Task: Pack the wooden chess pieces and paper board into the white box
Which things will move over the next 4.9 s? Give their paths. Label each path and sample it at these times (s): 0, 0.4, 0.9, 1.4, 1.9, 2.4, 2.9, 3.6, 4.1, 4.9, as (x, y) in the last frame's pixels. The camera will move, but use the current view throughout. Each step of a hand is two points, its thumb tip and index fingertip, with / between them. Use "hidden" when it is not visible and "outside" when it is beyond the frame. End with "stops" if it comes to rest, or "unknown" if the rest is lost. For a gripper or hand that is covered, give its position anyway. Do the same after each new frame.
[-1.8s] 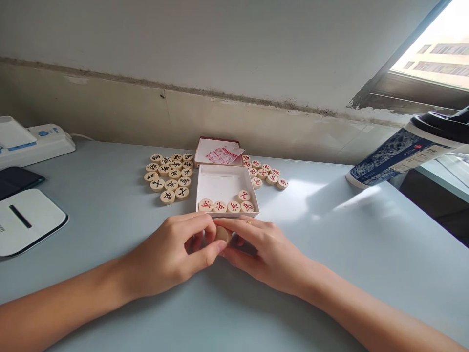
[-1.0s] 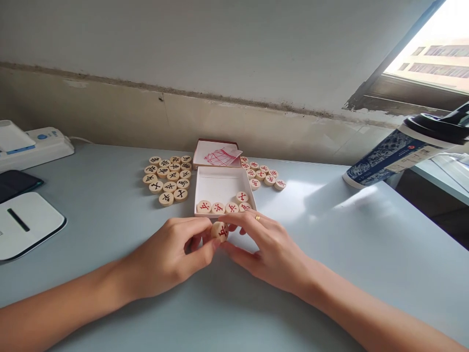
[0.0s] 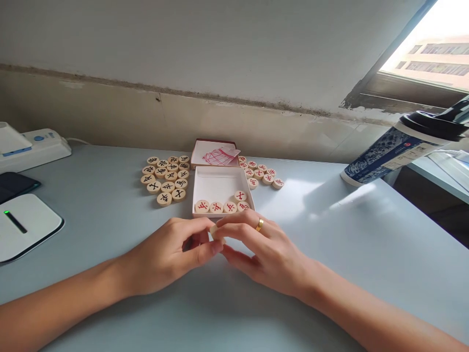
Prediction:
round wooden chess piece with red character: (217, 233) (217, 237) (218, 229) (219, 225) (218, 220) (218, 221) (217, 232) (216, 218) (219, 218) (219, 219)
left hand: (223, 244)/(206, 256) (216, 245)/(207, 259) (213, 230)/(198, 250) (217, 230)/(217, 236) (215, 230)/(219, 213) (216, 232)/(218, 216) (219, 244)/(207, 234) (207, 221)/(210, 226) (210, 221)/(207, 242) (217, 230)/(220, 214)
right hand: (223, 245)/(217, 239) (220, 248)/(210, 234) (220, 243)/(213, 219) (229, 230)/(220, 225) (229, 227)/(221, 212) (226, 230)/(216, 220) (221, 240)/(213, 239) (229, 220)/(225, 226) (233, 225)/(225, 224) (229, 228)/(219, 224)

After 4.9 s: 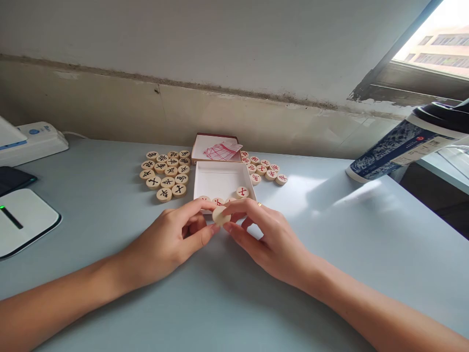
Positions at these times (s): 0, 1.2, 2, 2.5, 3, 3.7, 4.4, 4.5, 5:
round wooden chess piece with red character: (221, 216) hidden (230, 212) (230, 193) (229, 194) (231, 192) (230, 191) (229, 192) (232, 189)
left hand: (219, 227)/(221, 211) (218, 248)/(221, 237) (209, 231)/(223, 221) (209, 232)/(219, 226) (207, 231)/(220, 224) (205, 226)/(223, 210) stops
right hand: (231, 225)/(221, 221) (225, 234)/(226, 239) (235, 220)/(241, 224) (235, 196)/(232, 200) (230, 212)/(227, 196) (229, 219)/(226, 195) (232, 216)/(233, 192) (229, 220)/(227, 191) (227, 218)/(225, 196)

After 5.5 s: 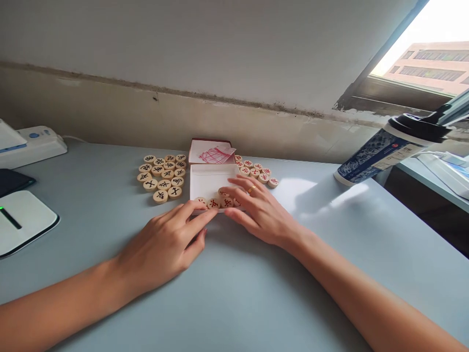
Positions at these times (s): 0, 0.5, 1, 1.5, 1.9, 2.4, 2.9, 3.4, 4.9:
round wooden chess piece with red character: (273, 182) hidden hidden hidden (217, 227) (213, 227) stops
left hand: (201, 228)/(220, 211) (200, 228)/(219, 208) (197, 227)/(215, 212) (205, 241)/(218, 242) (219, 238)/(210, 251) (212, 226)/(206, 247) (209, 222)/(187, 251) (214, 228)/(188, 251) (217, 231)/(207, 243)
right hand: (226, 208)/(222, 191) (264, 190)/(255, 181) (281, 194)/(271, 191) (259, 198)/(249, 193) (228, 237)/(215, 239) (215, 235)/(216, 236) (215, 243)/(228, 241) (218, 243)/(226, 241) (214, 247)/(221, 239)

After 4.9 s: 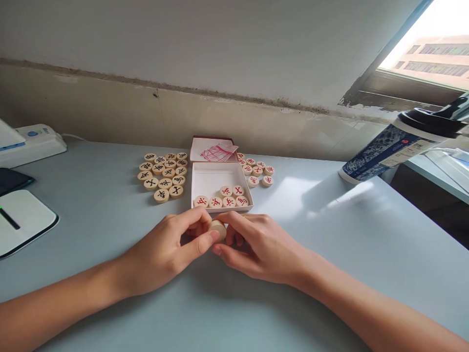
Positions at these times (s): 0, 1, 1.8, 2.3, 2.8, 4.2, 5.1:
round wooden chess piece with red character: (217, 231) (217, 232) (215, 227) (216, 226) (218, 231) (220, 230) (215, 220)
left hand: (220, 232)/(209, 244) (215, 225)/(200, 246) (219, 227)/(217, 227) (211, 220)/(205, 229) (219, 228)/(211, 237) (214, 229)/(214, 246) (214, 226)/(216, 218)
right hand: (217, 248)/(224, 240) (224, 238)/(212, 230) (222, 240)/(209, 220) (220, 238)/(209, 221) (217, 247)/(209, 233) (222, 239)/(225, 237) (227, 226)/(214, 217)

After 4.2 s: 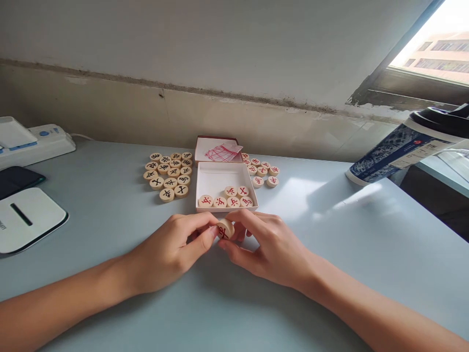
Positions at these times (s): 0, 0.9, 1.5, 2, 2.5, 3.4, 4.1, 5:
round wooden chess piece with red character: (225, 230) (220, 220) (198, 182) (208, 189) (205, 189) stops
round wooden chess piece with red character: (272, 181) (272, 181) (272, 181) hidden hidden (272, 182) (219, 219) (223, 216)
left hand: (219, 229)/(219, 246) (220, 225)/(221, 218) (201, 188)/(196, 188) (208, 200)/(212, 192) (208, 206)/(210, 189) (204, 213)/(215, 203) (216, 218)/(208, 239) (220, 217)/(218, 230)
right hand: (227, 238)/(230, 237) (232, 226)/(219, 216) (237, 212)/(232, 197) (258, 184)/(249, 182) (248, 192)/(243, 195) (270, 190)/(265, 189) (227, 226)/(218, 217) (230, 230)/(225, 219)

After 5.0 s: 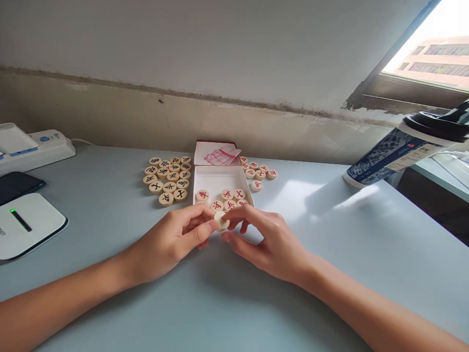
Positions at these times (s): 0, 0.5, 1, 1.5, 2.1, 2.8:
round wooden chess piece with red character: (221, 220) (219, 220) (223, 220) (222, 218) (224, 222) (221, 237)
left hand: (219, 222)/(217, 234) (217, 224)/(224, 218) (219, 224)/(218, 233) (217, 226)/(219, 222) (221, 229)/(220, 227) (225, 246)/(208, 253)
right hand: (229, 234)/(224, 223) (233, 228)/(223, 222) (235, 228)/(227, 223) (234, 228)/(226, 226) (230, 231)/(224, 222) (224, 247)/(217, 234)

